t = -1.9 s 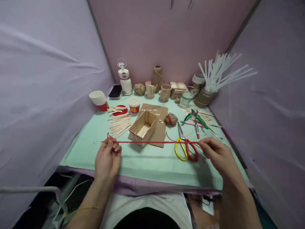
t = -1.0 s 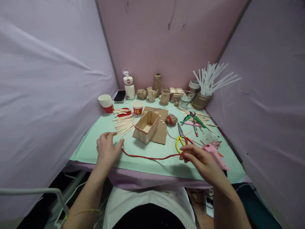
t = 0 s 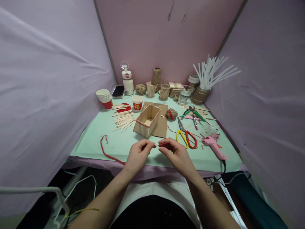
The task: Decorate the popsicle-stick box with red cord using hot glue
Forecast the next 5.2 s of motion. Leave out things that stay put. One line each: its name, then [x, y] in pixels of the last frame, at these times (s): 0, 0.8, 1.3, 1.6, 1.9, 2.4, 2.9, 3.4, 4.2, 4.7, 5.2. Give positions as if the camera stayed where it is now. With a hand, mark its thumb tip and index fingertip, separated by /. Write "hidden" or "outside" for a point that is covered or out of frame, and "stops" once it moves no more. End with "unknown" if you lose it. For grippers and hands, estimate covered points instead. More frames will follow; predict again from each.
thick red cord: [119, 162] [125, 161] [127, 162] [129, 162] [130, 163] [130, 164] [129, 165] [129, 165] [126, 168] [144, 161] [138, 173]
scissors with red and yellow handles: [184, 133] [183, 131] [195, 130] [190, 148] [181, 158] [179, 158] [180, 158] [179, 134] stops
left hand: [155, 142]/[155, 149] [158, 139]/[156, 143] [160, 136]/[158, 139] [163, 133]/[161, 137] [166, 133]/[164, 136] [171, 137]/[169, 141] [173, 138]/[170, 142] [172, 139]/[169, 141] [175, 145]/[173, 148] [170, 152]/[175, 150] [138, 136]/[137, 135]
right hand: [160, 147]/[159, 145] [184, 139]/[186, 137] [193, 140]/[198, 140] [181, 158]/[185, 153] [179, 174]/[179, 159] [175, 173]/[178, 168] [176, 164]/[181, 171] [182, 140]/[183, 137] [177, 141]/[179, 148] [185, 143]/[181, 144] [210, 146]/[216, 143]

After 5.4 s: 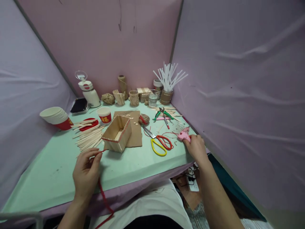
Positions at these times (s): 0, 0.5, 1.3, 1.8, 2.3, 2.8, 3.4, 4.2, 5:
thick red cord: [106, 202] [101, 201] [106, 212] [95, 188] [101, 178] [101, 173] stops
pink hot glue gun: [184, 135] [194, 128] [164, 149] [153, 153] [153, 148] [151, 143] [151, 143] [150, 142] [148, 145]
popsicle-stick box: [117, 133] [117, 133] [123, 132] [122, 132] [123, 130] [124, 136] stops
left hand: [100, 153]/[99, 153] [110, 152]/[111, 152] [118, 152]/[120, 152] [111, 141]/[111, 138] [123, 136]/[125, 129] [120, 132]/[119, 124] [121, 134]/[120, 124] stops
right hand: [184, 138]/[187, 137] [196, 130]/[187, 131] [168, 153]/[156, 154] [153, 161]/[145, 158] [153, 157]/[146, 154] [151, 151]/[145, 147] [150, 151]/[145, 146] [149, 152]/[146, 149] [148, 153]/[143, 150]

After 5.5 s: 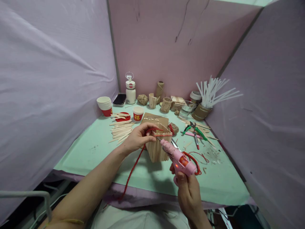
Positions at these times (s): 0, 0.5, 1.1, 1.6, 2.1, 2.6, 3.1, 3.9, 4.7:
thick red cord: [132, 169] [133, 171] [134, 172] [135, 173] [136, 195] [137, 194] [137, 190] [137, 184] [136, 178]
pink hot glue gun: [179, 160] [178, 160] [212, 155] [210, 166] [213, 169] stops
popsicle-stick box: [158, 142] [158, 142] [159, 142] [160, 136] [160, 137] [160, 136] stops
left hand: [159, 139]/[158, 128] [159, 144]/[159, 129] [159, 143]/[158, 126] [157, 147]/[157, 134] [155, 152]/[156, 154] [154, 149]/[156, 150] [154, 146]/[154, 147] [154, 145]/[159, 139] [156, 144]/[159, 142]
right hand: [178, 170]/[171, 161] [178, 169]/[171, 160] [207, 161]/[208, 156] [207, 168]/[217, 163] [168, 158]/[167, 152] [163, 149]/[162, 150] [162, 147]/[162, 148] [162, 146]/[162, 147] [164, 144]/[166, 139]

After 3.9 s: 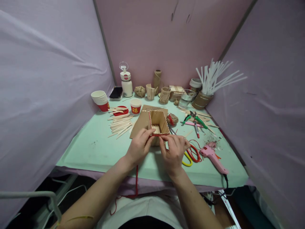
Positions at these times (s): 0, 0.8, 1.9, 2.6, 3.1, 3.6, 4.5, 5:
thick red cord: [137, 175] [136, 169] [135, 168] [136, 168] [136, 168] stops
left hand: [153, 137]/[157, 130] [154, 135]/[158, 133] [152, 135]/[156, 135] [154, 136]/[155, 135] [155, 135]/[155, 136] [153, 135]/[154, 134] [154, 135]/[155, 135] [151, 136]/[147, 133]
right hand: [160, 137]/[161, 138] [162, 135]/[164, 130] [161, 135]/[158, 132] [160, 134]/[159, 134] [159, 134]/[159, 134] [156, 134]/[157, 135] [157, 134]/[157, 136] [155, 137]/[156, 132]

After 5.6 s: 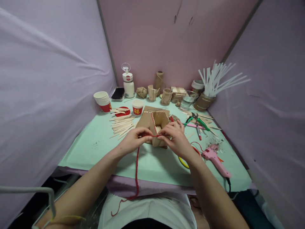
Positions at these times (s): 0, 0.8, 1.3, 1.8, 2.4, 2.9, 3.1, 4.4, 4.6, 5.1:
thick red cord: [137, 167] [142, 165] [147, 167] [142, 163] [138, 163] [140, 167] [140, 169] [140, 158] [140, 158] [141, 154]
popsicle-stick box: [160, 128] [163, 130] [158, 129] [159, 128] [158, 128] [159, 129] [159, 129] [161, 135] stops
left hand: [153, 136]/[152, 137] [161, 133]/[165, 129] [163, 132]/[161, 132] [156, 132]/[157, 127] [156, 130]/[154, 130] [154, 133]/[154, 129] [158, 133]/[157, 131] [164, 128]/[160, 132] [165, 128]/[160, 132] [166, 124]/[160, 126]
right hand: [158, 136]/[159, 138] [168, 139]/[168, 141] [172, 135]/[169, 132] [173, 132]/[171, 134] [169, 134]/[169, 132] [168, 132]/[168, 133] [168, 132]/[168, 133] [174, 129]/[171, 129] [174, 129]/[172, 129] [185, 138]/[186, 133]

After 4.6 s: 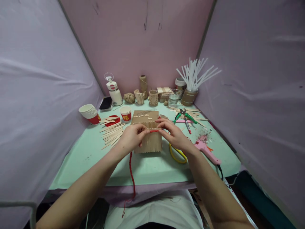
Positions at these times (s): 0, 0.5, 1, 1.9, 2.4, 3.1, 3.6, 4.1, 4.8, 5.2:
thick red cord: [130, 164] [131, 160] [128, 163] [136, 166] [143, 167] [147, 167] stops
pink hot glue gun: [205, 149] [205, 149] [203, 147] [206, 143] [210, 138] [255, 97] [175, 142] stops
left hand: [150, 130]/[147, 135] [151, 126]/[147, 129] [154, 132]/[147, 128] [145, 129]/[140, 132] [149, 129]/[148, 129] [150, 130]/[155, 127] [151, 132]/[158, 127] stops
right hand: [160, 130]/[158, 130] [172, 136]/[171, 131] [200, 145]/[204, 140] [206, 147]/[205, 144] [210, 141]/[200, 140] [253, 109]/[237, 109] [176, 149]/[169, 149] [173, 149]/[167, 149] [174, 148]/[169, 147] [174, 148]/[170, 142]

